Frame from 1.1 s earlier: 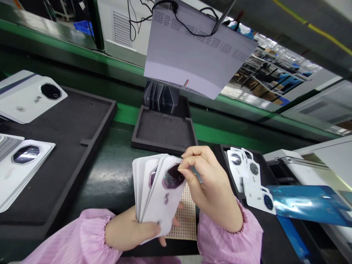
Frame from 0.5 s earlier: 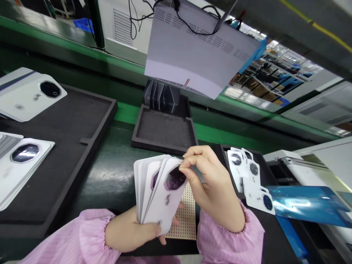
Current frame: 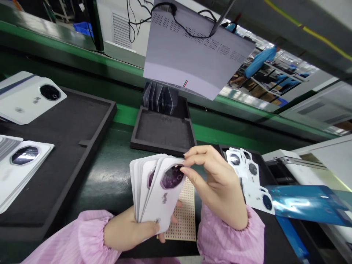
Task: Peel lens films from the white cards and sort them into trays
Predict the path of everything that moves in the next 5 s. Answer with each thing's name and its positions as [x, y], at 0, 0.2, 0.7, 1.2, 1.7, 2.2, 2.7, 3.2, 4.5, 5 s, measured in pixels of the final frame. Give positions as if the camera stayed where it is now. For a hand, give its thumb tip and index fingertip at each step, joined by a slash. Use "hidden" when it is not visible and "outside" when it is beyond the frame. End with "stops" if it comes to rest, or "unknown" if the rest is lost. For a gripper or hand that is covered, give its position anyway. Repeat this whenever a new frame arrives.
fanned stack of white phone back cards: [154, 194] [154, 193] [156, 194] [155, 191] [152, 193] [155, 192] [156, 192] [156, 193] [137, 186] [136, 180]
white phone back card: [164, 197] [164, 197] [166, 198] [166, 196] [162, 196] [165, 195] [166, 196] [166, 197] [188, 154] [165, 111]
left hand: [166, 224]/[172, 192] [165, 222]/[174, 197] [168, 223]/[177, 219] [164, 218]/[172, 221] [165, 224]/[177, 210] [167, 221]/[176, 217] [166, 220]/[175, 217] [167, 226]/[179, 219] [162, 211]/[169, 189] unknown
right hand: [186, 166]/[183, 165] [183, 166]/[181, 168] [189, 169]/[188, 174] [186, 170]/[185, 175] [191, 171]/[190, 175] [186, 168]/[185, 173] [184, 168]/[184, 170] [184, 166]/[184, 163] [199, 146]/[192, 154] [184, 102]/[184, 105]

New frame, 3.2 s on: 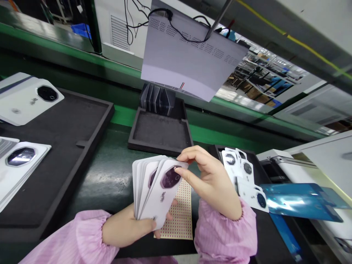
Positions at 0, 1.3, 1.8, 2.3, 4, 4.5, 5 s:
fanned stack of white phone back cards: [153, 193] [134, 186] [133, 180] [132, 175] [133, 172] [138, 170] [141, 169]
white phone back card: [163, 196] [188, 156] [164, 112] [169, 120] [176, 133] stops
small pile of white phone back cards: hidden hidden [169, 172] [169, 172] [169, 172] [170, 182] [167, 183]
white phone back card: hidden [144, 187] [144, 181] [143, 176] [141, 174] [146, 172] [148, 171]
left hand: [163, 224]/[175, 217] [158, 209]/[165, 188] unknown
right hand: [179, 166]/[179, 163] [195, 147]/[188, 154] [181, 104]/[181, 107] [169, 114]/[171, 114] unknown

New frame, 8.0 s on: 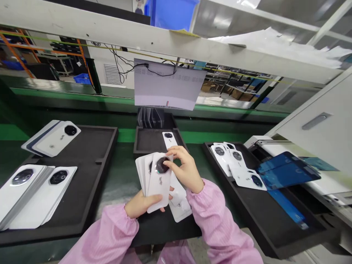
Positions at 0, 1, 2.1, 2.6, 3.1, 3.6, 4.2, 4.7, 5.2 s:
fanned stack of white phone back cards: [153, 182] [151, 183] [151, 183] [157, 184] [148, 177] [156, 183] [154, 184] stops
white phone back card: [159, 183] [157, 186] [157, 186] [162, 182] [174, 187] [173, 178] stops
white phone back card: hidden hidden hidden hidden [149, 180] [160, 186] [158, 189] stops
left hand: [164, 195]/[170, 187] [160, 196]/[169, 195] [161, 196]/[168, 197] [166, 198]/[174, 192] [154, 183]/[163, 175] [164, 193]/[171, 189] [159, 195]/[168, 197] [156, 198]/[166, 195] [158, 195]/[166, 194]
right hand: [167, 161]/[167, 156] [165, 181]/[158, 183] [165, 179]/[158, 183] [165, 162]/[164, 151] [168, 167]/[166, 165] [167, 161]/[166, 159] [165, 174]/[161, 180] [163, 188]/[156, 186] [162, 187]/[156, 189]

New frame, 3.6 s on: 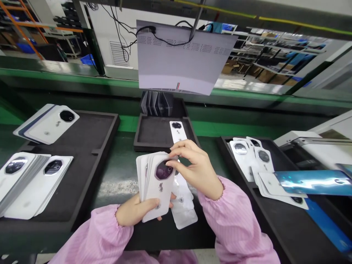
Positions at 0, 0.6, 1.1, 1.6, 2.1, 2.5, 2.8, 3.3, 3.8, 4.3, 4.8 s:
white phone back card: [159, 187] [158, 189] [157, 188] [156, 187] [192, 153] [179, 187] [180, 191] stops
white phone back card: hidden hidden hidden hidden [156, 186] [151, 185] [158, 188] [162, 189] [152, 184] stops
left hand: [162, 200]/[172, 194] [155, 204]/[166, 207] [152, 206]/[165, 203] [154, 203]/[165, 201] [160, 205]/[171, 193] [157, 201]/[168, 190] [162, 205]/[173, 195] [166, 205]/[175, 196] [157, 203]/[164, 195] [158, 202]/[166, 200] [160, 206]/[170, 201]
right hand: [169, 162]/[168, 160] [163, 185]/[158, 189] [158, 205]/[150, 197] [157, 204]/[151, 201] [202, 139]/[206, 132] [174, 162]/[174, 162] [172, 160]/[170, 156] [171, 165]/[173, 166] [160, 201]/[154, 198] [159, 201]/[154, 198] [156, 181]/[157, 160]

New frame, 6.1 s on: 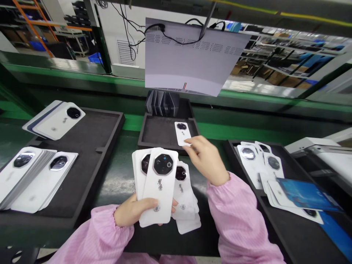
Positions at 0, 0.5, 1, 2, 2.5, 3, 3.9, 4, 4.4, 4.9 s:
fanned stack of white phone back cards: [155, 187] [160, 188] [157, 188] [152, 189] [156, 191] [161, 192] [155, 190] [155, 190] [155, 191] [153, 189]
white phone back card: [159, 187] [166, 189] [179, 177] [207, 150] [180, 190] stops
white phone back card: hidden hidden hidden [154, 189] [160, 190] [165, 193] [160, 190] [160, 190] [160, 191] [209, 160]
right hand: [183, 151]/[182, 152] [176, 166]/[180, 169] [161, 198]/[159, 200] [214, 141]/[216, 137] [179, 158]/[177, 155] [173, 172]/[175, 175] [164, 203]/[160, 203] [163, 204]/[160, 205] [165, 181]/[168, 155] [208, 151]/[214, 144]

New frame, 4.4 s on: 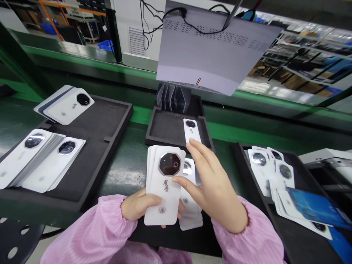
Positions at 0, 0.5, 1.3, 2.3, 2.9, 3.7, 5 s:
fanned stack of white phone back cards: [163, 185] [161, 182] [171, 190] [166, 187] [166, 189] [167, 188] [170, 190]
white phone back card: [166, 186] [221, 160] [189, 188] stops
left hand: [166, 200]/[181, 203] [166, 197]/[181, 190] [174, 207]/[184, 206] [167, 207]/[176, 211] [167, 210]/[182, 212] [171, 208]/[182, 215] [169, 208]/[174, 221]
right hand: [175, 176]/[181, 150] [222, 150]/[229, 143] [184, 167]/[184, 164] [177, 197]/[173, 196] [177, 198]/[173, 197] [175, 192]/[170, 173] [172, 187]/[176, 168]

